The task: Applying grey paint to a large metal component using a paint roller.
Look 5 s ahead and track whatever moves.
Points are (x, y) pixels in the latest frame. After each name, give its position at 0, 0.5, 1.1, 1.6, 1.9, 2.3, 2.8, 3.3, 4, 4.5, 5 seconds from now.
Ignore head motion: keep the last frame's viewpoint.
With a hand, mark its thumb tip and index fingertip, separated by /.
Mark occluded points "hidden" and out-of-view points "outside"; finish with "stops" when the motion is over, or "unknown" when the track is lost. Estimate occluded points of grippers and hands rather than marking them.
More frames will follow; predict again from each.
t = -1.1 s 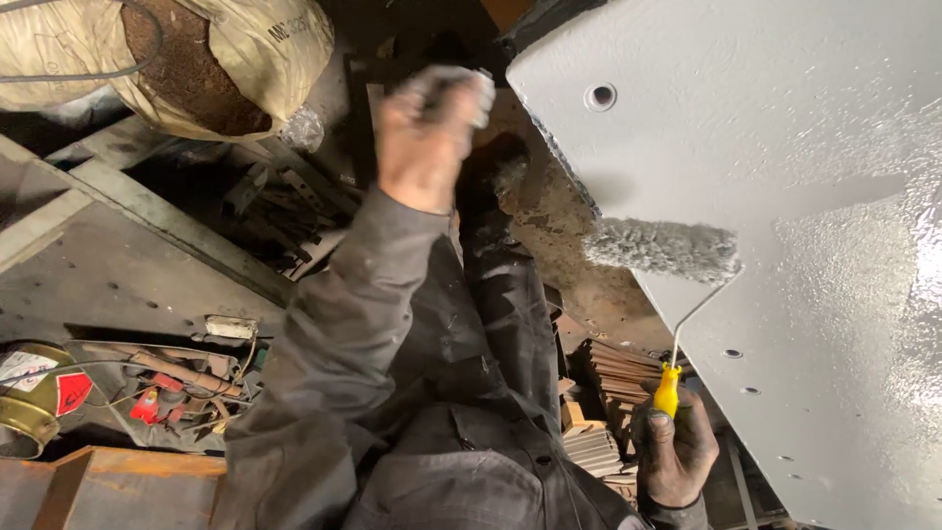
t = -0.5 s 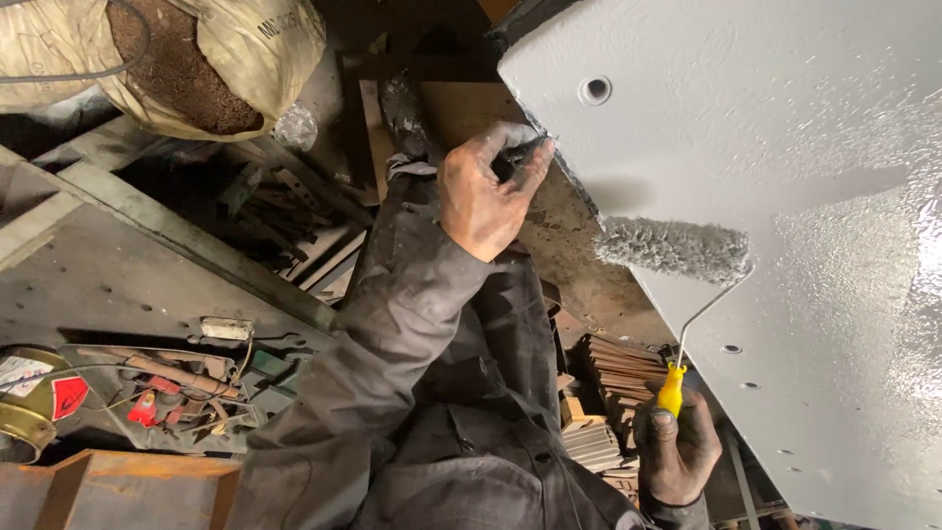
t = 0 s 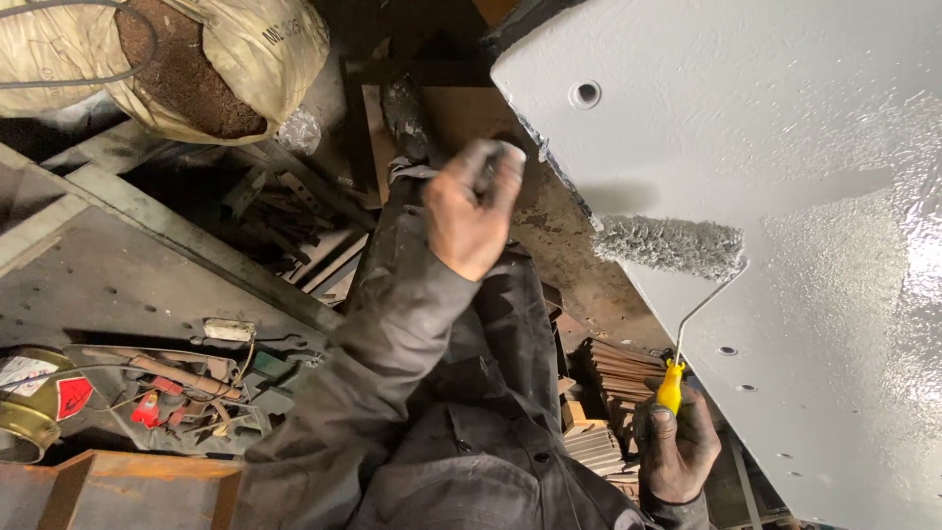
paint roller with yellow handle: (684, 314) (674, 313) (596, 175) (638, 253) (585, 173) (579, 165) (817, 343) (805, 315) (731, 301) (732, 300) (725, 301)
left hand: (506, 159)/(512, 167) (363, 127)/(366, 141) (228, 184)/(238, 186) (204, 200)/(223, 204) (193, 177)/(172, 169) (226, 131)/(229, 127) (486, 106)/(467, 90) (509, 113)/(489, 109) (507, 117)/(480, 84) (502, 116)/(486, 64) (489, 117)/(488, 64)
right hand: (659, 406)/(658, 385) (666, 401)/(657, 386) (607, 276)/(615, 270) (635, 347)/(639, 337) (600, 288)/(605, 282) (580, 286)/(582, 278) (713, 463)/(684, 431) (733, 447)/(713, 426) (695, 434)/(681, 403) (692, 432)/(679, 399) (684, 433)/(679, 404)

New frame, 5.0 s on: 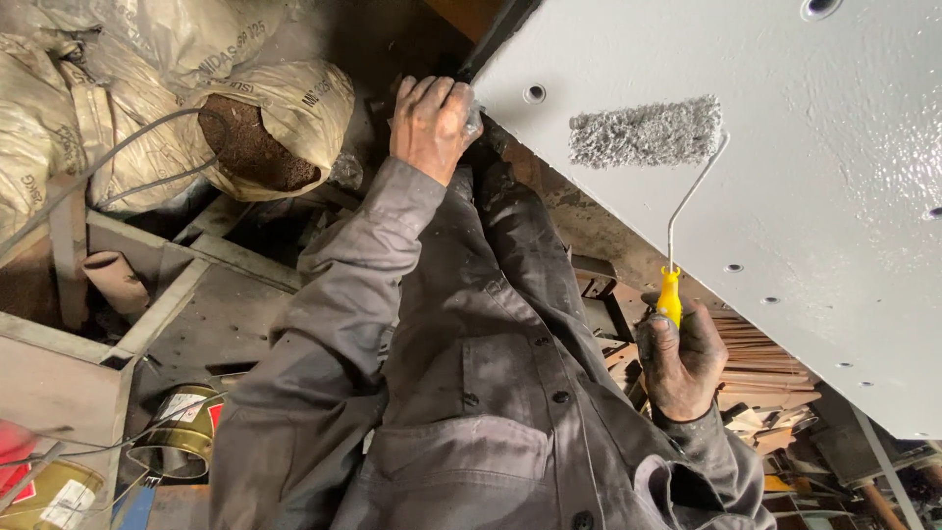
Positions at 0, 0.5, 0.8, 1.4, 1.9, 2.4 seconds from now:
paint roller with yellow handle: (673, 215) (606, 195) (527, 119) (650, 224) (528, 144) (601, 248)
left hand: (475, 123)/(462, 87) (358, 97)/(361, 95) (285, 186)/(244, 175) (207, 190)/(192, 175) (181, 176)/(174, 158) (163, 146)/(148, 124)
right hand: (659, 319)/(658, 302) (630, 288)/(624, 272) (566, 205)/(582, 189) (673, 298)/(684, 286) (555, 231)/(568, 213) (582, 325)/(578, 328)

